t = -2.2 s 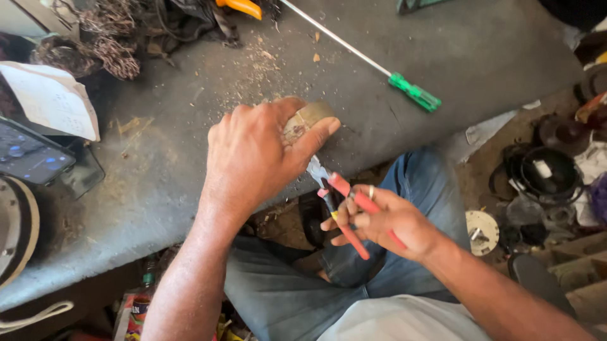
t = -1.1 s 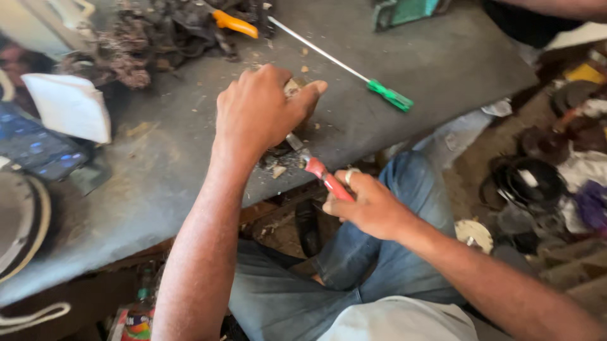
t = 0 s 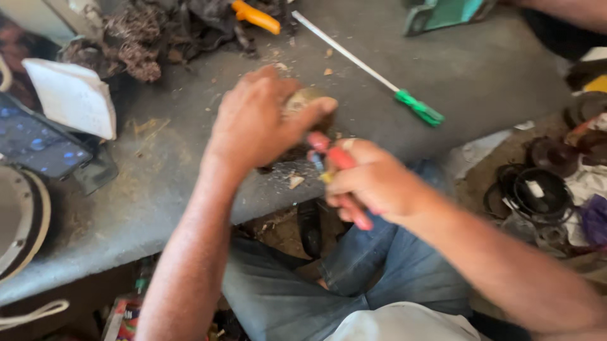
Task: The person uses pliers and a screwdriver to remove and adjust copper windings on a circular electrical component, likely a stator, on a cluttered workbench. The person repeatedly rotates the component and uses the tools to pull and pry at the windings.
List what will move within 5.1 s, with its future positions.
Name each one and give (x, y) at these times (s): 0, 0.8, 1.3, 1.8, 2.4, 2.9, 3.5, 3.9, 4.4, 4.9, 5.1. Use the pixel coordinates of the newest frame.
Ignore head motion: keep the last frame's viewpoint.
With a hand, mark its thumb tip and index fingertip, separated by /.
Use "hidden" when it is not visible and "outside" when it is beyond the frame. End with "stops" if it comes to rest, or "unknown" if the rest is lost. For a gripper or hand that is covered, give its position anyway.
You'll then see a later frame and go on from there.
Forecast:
round slotted metal stator: (299, 123) (293, 124) (286, 124) (293, 122) (296, 122) (281, 111) (290, 120) (290, 122) (289, 124) (292, 117) (296, 128)
red-handled pliers: (330, 166) (346, 176) (334, 194) (332, 188) (355, 167) (341, 176) (340, 186) (336, 193) (342, 186) (334, 182) (337, 192)
tangled bundle of copper windings: hidden (291, 139) (297, 128) (299, 132) (292, 140) (289, 116) (292, 135) (291, 139) (282, 147) (288, 133) (287, 138)
left hand: (334, 105)/(296, 104) (327, 93)/(294, 92) (320, 92)/(281, 98) (328, 90)/(288, 79) (328, 70)/(296, 80) (295, 62)/(266, 88) (326, 96)/(292, 87) (326, 101)/(290, 93) (320, 111)/(292, 94) (326, 95)/(303, 76) (338, 104)/(307, 81)
right hand: (338, 199)/(339, 193) (380, 221)/(374, 207) (361, 226)/(366, 210) (342, 210)/(342, 204) (403, 203)/(396, 180) (366, 183)/(343, 163) (376, 202)/(346, 192) (359, 206)/(322, 189) (367, 221)/(361, 224) (361, 193)/(329, 190) (355, 229)/(335, 207)

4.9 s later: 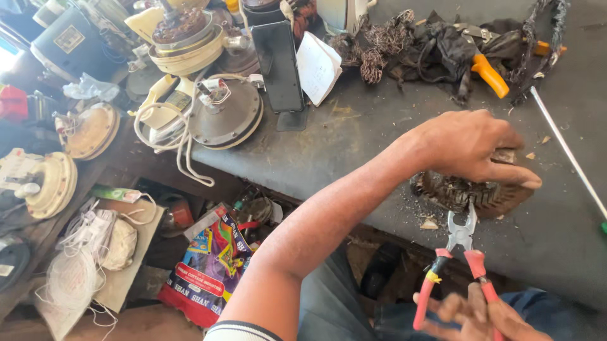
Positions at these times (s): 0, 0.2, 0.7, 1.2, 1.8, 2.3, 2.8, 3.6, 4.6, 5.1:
round slotted metal stator: (471, 182) (472, 193) (456, 189) (458, 190) (463, 198) (475, 194) (482, 180) (492, 160) stops
red-handled pliers: (459, 262) (456, 273) (461, 276) (468, 273) (458, 272) (480, 269) (502, 243) (489, 229) (485, 216) (485, 214)
tangled bundle of copper windings: (457, 192) (453, 195) (442, 202) (441, 204) (460, 204) hidden hidden hidden hidden hidden
left hand: (527, 183)/(506, 156) (540, 197)/(511, 162) (505, 196)/(477, 166) (500, 199)/(476, 168) (515, 172)/(466, 163) (536, 184)/(496, 169) (558, 141)/(522, 135) (560, 153)/(514, 132) (552, 147)/(505, 131) (547, 153)/(503, 138)
right hand: (483, 292)/(447, 265) (454, 319)/(443, 284) outside (487, 328)/(487, 318) (445, 323)/(445, 311) (476, 297)/(486, 285) (500, 286)/(511, 288) (484, 241)/(490, 238) (476, 254)/(485, 240) (477, 257)/(485, 248)

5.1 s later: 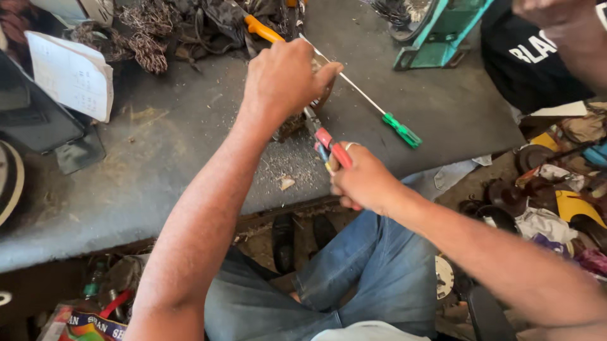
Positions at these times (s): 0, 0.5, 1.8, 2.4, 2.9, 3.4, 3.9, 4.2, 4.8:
round slotted metal stator: (303, 95) (299, 102) (282, 96) (287, 98) (288, 99) (282, 114) (281, 118) (283, 118) (292, 136)
red-handled pliers: (324, 142) (331, 152) (357, 165) (335, 153) (341, 147) (311, 195) (295, 190) (296, 192) (294, 184)
tangled bundle of copper windings: hidden hidden (277, 125) (286, 140) (280, 134) (285, 137) (290, 137) (295, 144) (285, 156)
left hand: (336, 69)/(302, 71) (330, 72)/(299, 67) (310, 46)/(265, 57) (317, 55)/(275, 60) (318, 55)/(280, 57) (302, 83)/(270, 91) (292, 101)/(263, 112) (291, 111)/(262, 121) (314, 140)/(289, 114)
right hand: (337, 179)/(338, 169) (345, 181)/(336, 161) (367, 201)/(372, 190) (361, 172)/(353, 161) (367, 170)/(356, 161) (355, 201)/(343, 205) (323, 178)/(320, 199) (313, 180)/(296, 182) (282, 212)/(274, 213)

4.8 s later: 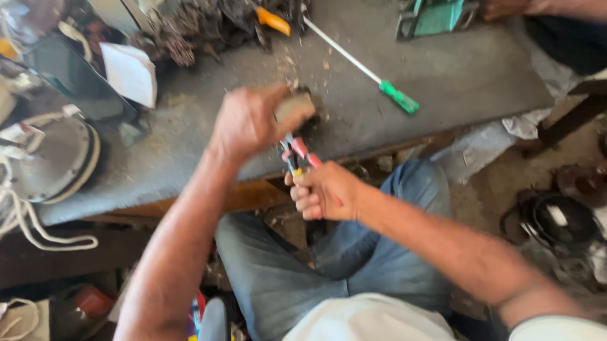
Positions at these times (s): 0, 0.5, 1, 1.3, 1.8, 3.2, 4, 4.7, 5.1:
round slotted metal stator: (289, 112) (283, 111) (292, 85) (291, 87) (291, 85) (282, 104) (289, 96) (283, 102) (292, 115)
red-handled pliers: (300, 161) (297, 180) (309, 184) (324, 164) (383, 182) hidden (375, 43) (440, 74) (449, 70)
tangled bundle of copper windings: (288, 133) (288, 142) (305, 148) (322, 116) (367, 144) (289, 17) hidden hidden hidden
left hand: (307, 114)/(288, 93) (303, 64)/(277, 70) (306, 67)/(275, 65) (306, 64)/(277, 67) (310, 57)/(285, 55) (334, 112)/(316, 100) (314, 84)/(293, 74) (265, 51)/(258, 73) (258, 99)/(250, 107)
right hand: (287, 185)/(282, 187) (313, 203)/(311, 196) (298, 204)/(297, 181) (327, 205)/(310, 195) (392, 204)/(410, 185) (302, 51)/outside (275, 3)/outside (421, 102)/(426, 80) (471, 98)/(480, 88)

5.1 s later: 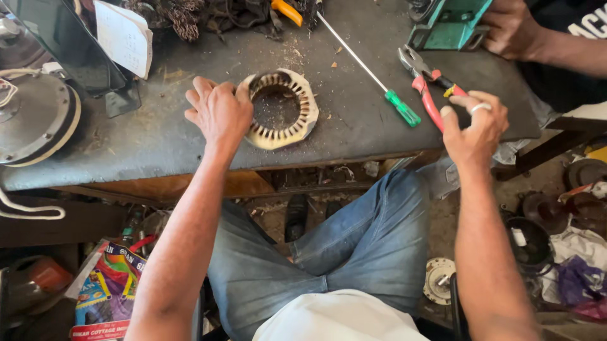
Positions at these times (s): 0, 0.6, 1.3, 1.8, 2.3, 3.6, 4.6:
round slotted metal stator: (278, 109) (264, 105) (275, 106) (273, 107) (276, 106) (280, 103) (281, 105)
red-handled pliers: (432, 87) (452, 64) (395, 107) (353, 95) (336, 82) (280, 68) (296, 68)
left hand: (245, 87)/(235, 94) (259, 108)/(231, 83) (303, 141)/(285, 128) (303, 144)/(285, 129) (305, 143)/(287, 127) (311, 139)/(292, 125) (310, 141)/(294, 125)
right hand: (447, 116)/(456, 108) (481, 66)/(488, 68) (455, 80)/(455, 68) (406, 91)/(413, 78) (381, 84)/(392, 61) (319, 55)/(321, 23) (324, 65)/(326, 32)

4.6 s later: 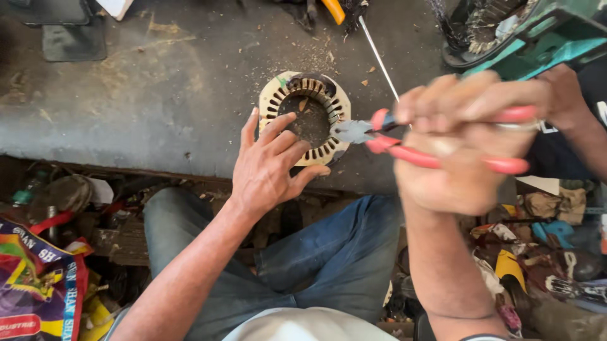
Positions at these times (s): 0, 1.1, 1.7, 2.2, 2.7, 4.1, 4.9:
round slotted metal stator: (304, 118) (312, 121) (311, 116) (314, 117) (314, 116) (337, 115) (356, 138)
red-handled pliers: (403, 135) (446, 104) (430, 109) (392, 107) (392, 110) (344, 204) (312, 288)
left hand: (326, 172)/(311, 147) (329, 177)/(311, 153) (329, 175)/(312, 151) (332, 170)/(315, 143) (335, 167)/(316, 143) (328, 82)/(325, 60) (387, 120)/(368, 87)
right hand: (420, 134)/(450, 104) (533, 84)/(518, 69) (532, 79)/(504, 85) (452, 85)/(468, 70) (448, 81)/(453, 83) (340, 201)/(374, 182) (300, 310)/(317, 261)

